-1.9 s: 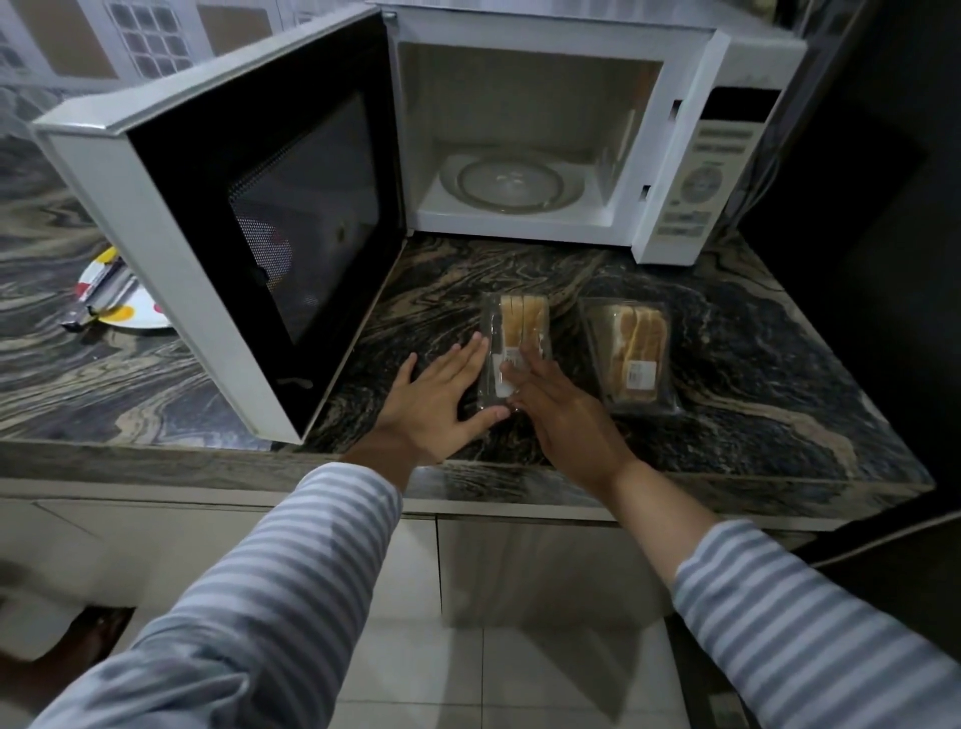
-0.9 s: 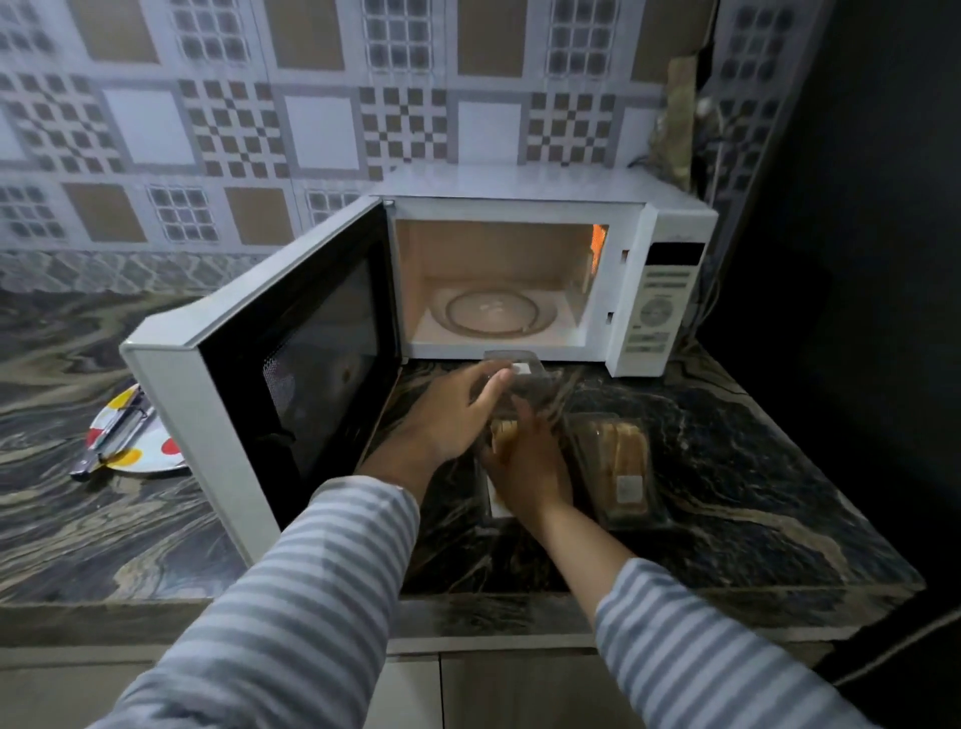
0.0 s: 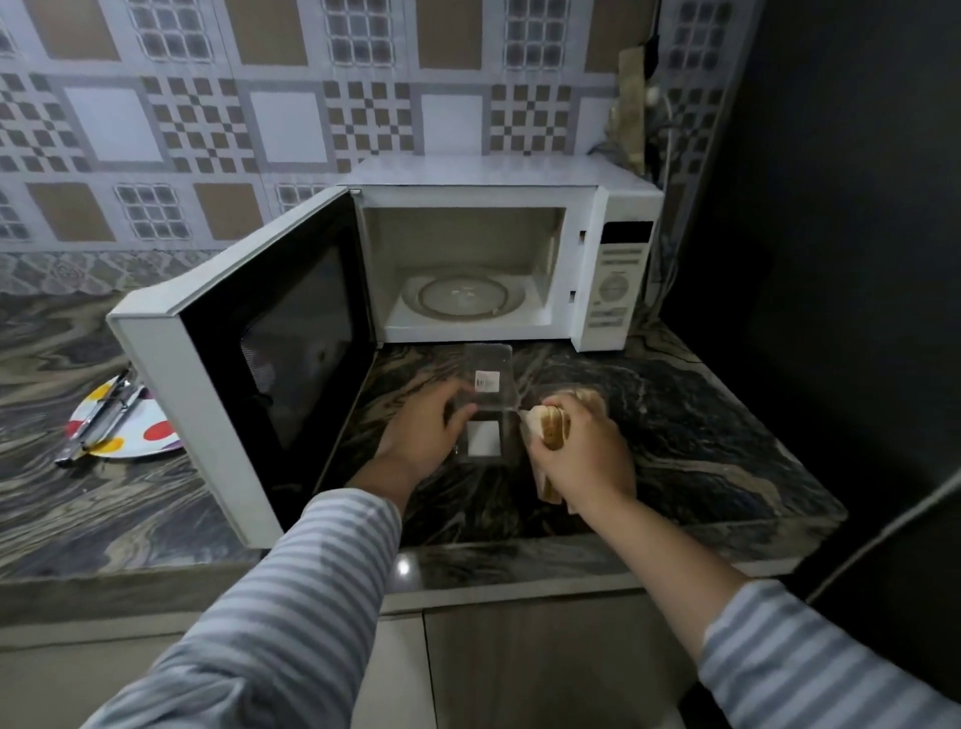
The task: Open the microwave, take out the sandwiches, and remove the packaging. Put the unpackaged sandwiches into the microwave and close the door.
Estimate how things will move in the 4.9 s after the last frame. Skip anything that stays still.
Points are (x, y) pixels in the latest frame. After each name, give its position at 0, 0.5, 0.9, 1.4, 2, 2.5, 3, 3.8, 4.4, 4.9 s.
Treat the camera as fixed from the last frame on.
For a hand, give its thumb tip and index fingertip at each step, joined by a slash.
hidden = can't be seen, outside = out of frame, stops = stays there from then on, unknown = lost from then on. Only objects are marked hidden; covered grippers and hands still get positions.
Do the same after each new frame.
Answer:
clear plastic sandwich container: (589, 406) (589, 406) (589, 406) (589, 406) (589, 406) (589, 406) (589, 406) (623, 407) stops
triangular white bread sandwich: (548, 448) (553, 442) (532, 387) (503, 302) (444, 282) stops
triangular white bread sandwich: (590, 403) (590, 403) (590, 403) (590, 403) (590, 403) (590, 403) (590, 403) (618, 406) (628, 397) (628, 397)
left hand: (471, 405)/(474, 397) (475, 446)/(479, 447) (477, 426)/(468, 424) (441, 381)/(438, 365) (445, 379)/(439, 358) (444, 378)/(439, 355) (448, 343)/(444, 332) (599, 389)/(603, 352) (636, 443)/(592, 400) (631, 450)/(596, 398)
right hand: (532, 431)/(538, 402) (544, 424)/(552, 396) (520, 366)/(527, 344) (489, 287)/(495, 273) (428, 275)/(437, 262) (429, 265)/(451, 251) (522, 327)/(524, 320) (626, 408)/(618, 364) (633, 453)/(619, 439) (639, 441)/(621, 422)

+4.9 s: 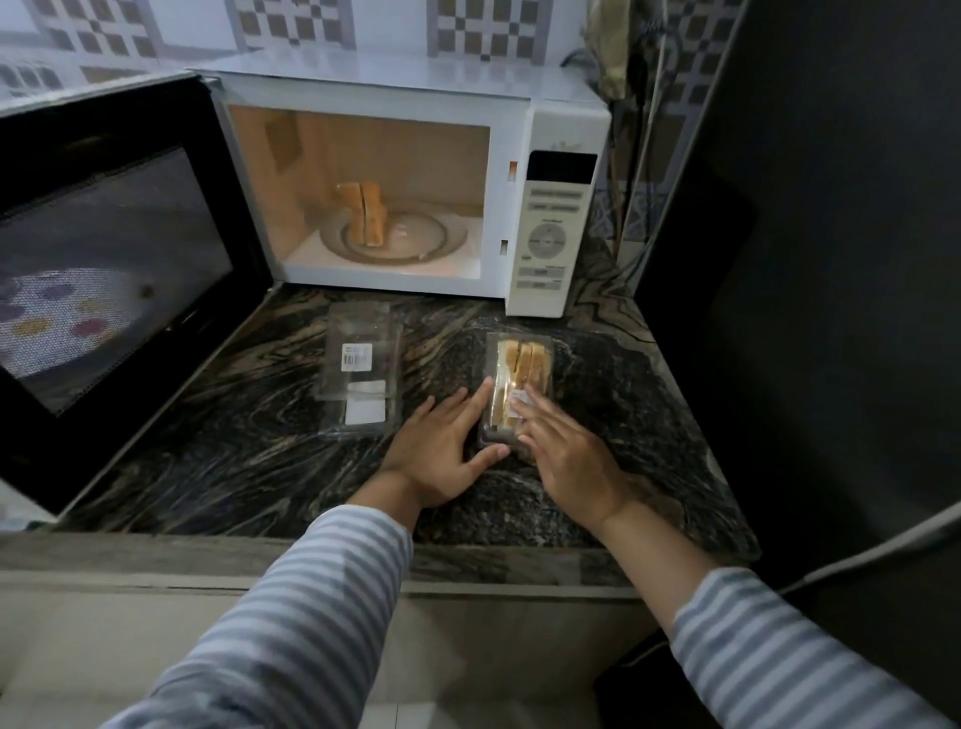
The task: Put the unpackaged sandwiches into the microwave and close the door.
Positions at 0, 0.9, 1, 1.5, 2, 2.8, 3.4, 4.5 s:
clear plastic sandwich container: (518, 388) (531, 361) (530, 361) (527, 376) (528, 376) (521, 387) (501, 379) (501, 379)
triangular white bread sandwich: (521, 380) (509, 382) (507, 382) (549, 373) (632, 446) (525, 300) (434, 265) (413, 224)
left hand: (507, 445)/(491, 374) (534, 280)/(527, 279) (533, 280)/(528, 279) (534, 299)/(531, 285) (517, 421)/(533, 384) (461, 378)/(501, 340) (315, 346)/(328, 314) (338, 337)/(352, 306)
right hand: (524, 434)/(515, 407) (495, 364)/(526, 328) (500, 361)/(520, 337) (558, 350)/(559, 333) (638, 426)/(646, 391) (513, 273)/(529, 240) (420, 241)/(435, 215) (396, 205)/(414, 183)

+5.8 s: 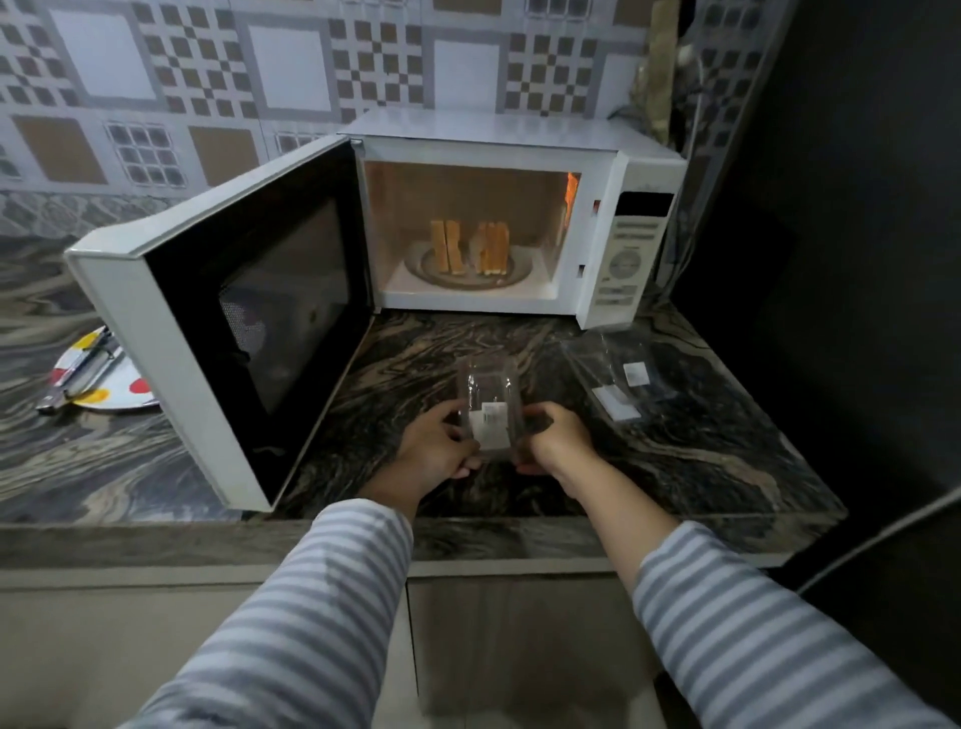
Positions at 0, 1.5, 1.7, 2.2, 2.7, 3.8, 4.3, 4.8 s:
clear plastic sandwich container: (491, 409) (493, 408) (493, 408) (493, 408) (495, 398) (451, 81) (460, 76) (465, 93)
clear plastic sandwich container: (619, 379) (616, 393) (612, 407) (609, 413) (603, 406) (554, 91) (527, 86) (531, 101)
left hand: (477, 445)/(471, 406) (603, 418)/(592, 391) (600, 445)/(586, 408) (599, 431)/(579, 404) (525, 411)/(488, 358) (485, 109)/(434, 13) (482, 83)/(446, 20) (493, 90)/(451, 41)
right hand: (522, 435)/(515, 417) (646, 428)/(641, 405) (643, 448)/(642, 420) (637, 434)/(641, 412) (579, 417)/(626, 356) (529, 92)/(589, 14) (506, 79)/(543, 30) (504, 94)/(544, 45)

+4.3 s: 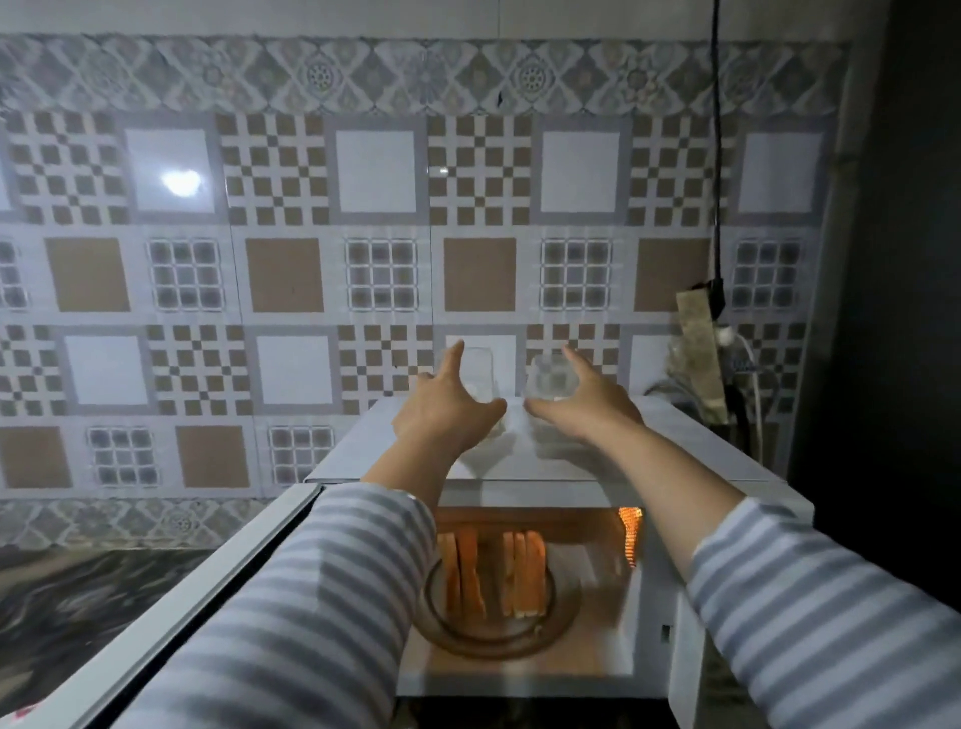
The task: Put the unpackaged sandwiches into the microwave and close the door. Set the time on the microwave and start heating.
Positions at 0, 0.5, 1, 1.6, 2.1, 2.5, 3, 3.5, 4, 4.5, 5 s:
white microwave door with dark window: (195, 616) (195, 616) (195, 616) (195, 616) (195, 616) (286, 697) outside (461, 633) (445, 606) (447, 594) (454, 597)
left hand: (499, 397)/(455, 336) (513, 401)/(461, 351) (478, 506)/(438, 440) outside unknown
right hand: (528, 394)/(568, 338) (527, 405)/(568, 348) (568, 507)/(579, 470) outside unknown

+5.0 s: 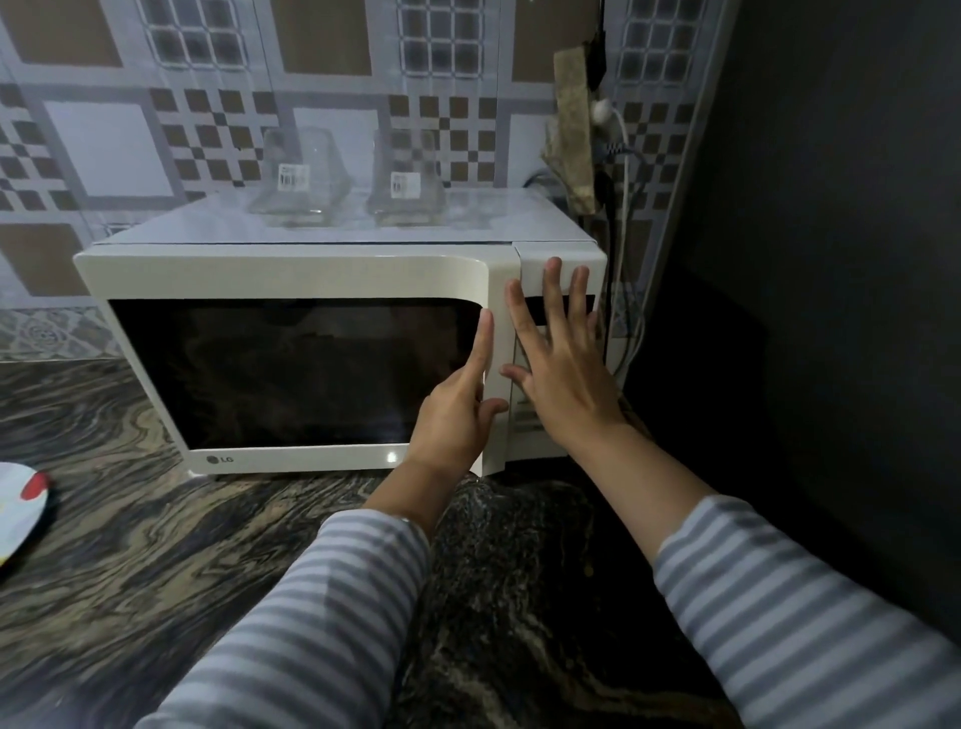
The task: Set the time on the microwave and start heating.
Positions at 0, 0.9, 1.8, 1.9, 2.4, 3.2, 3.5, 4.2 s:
left hand: (501, 400)/(482, 315) (487, 498)/(468, 427) (497, 535)/(474, 480) stops
right hand: (506, 366)/(516, 277) (536, 448)/(540, 377) (518, 445)/(545, 385) (514, 439)/(544, 381) (522, 431)/(548, 377) (507, 532)/(517, 490) stops

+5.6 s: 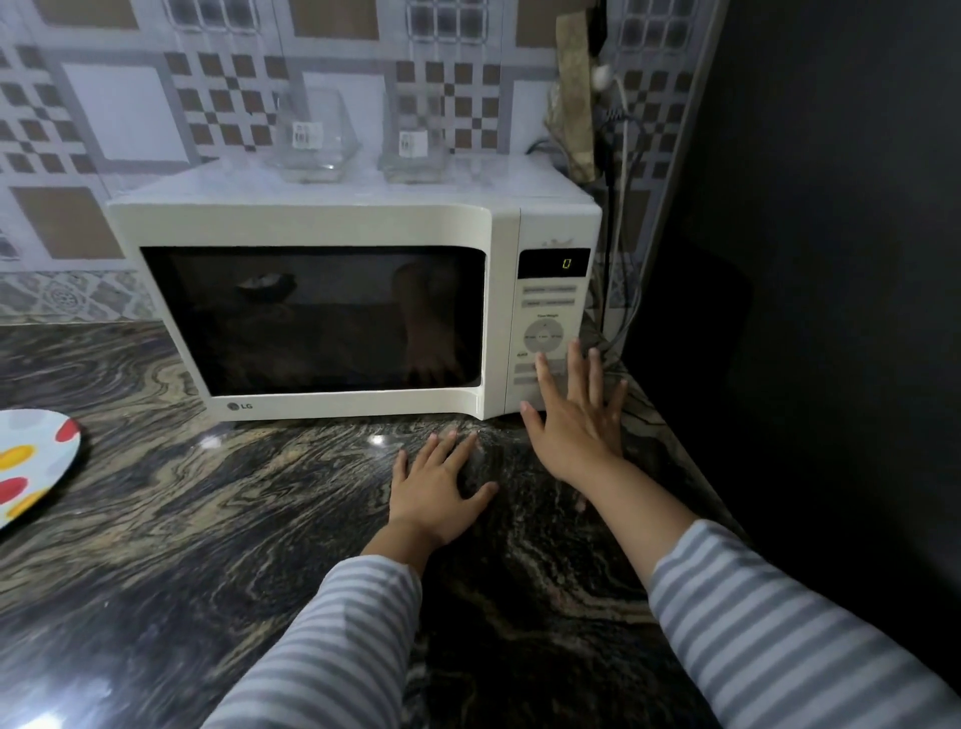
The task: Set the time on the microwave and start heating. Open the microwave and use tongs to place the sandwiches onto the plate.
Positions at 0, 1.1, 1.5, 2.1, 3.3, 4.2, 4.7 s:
white microwave door with dark window: (321, 316) (322, 319) (316, 324) (328, 331) (165, 445) (108, 442) (108, 442)
left hand: (492, 476)/(472, 419) (500, 330)/(484, 236) (504, 348)/(476, 252) (432, 268)/(380, 176) outside outside outside
right hand: (523, 397)/(541, 346) (501, 273)/(516, 188) (504, 287)/(516, 201) (493, 267)/(509, 187) outside outside outside/(21, 499)

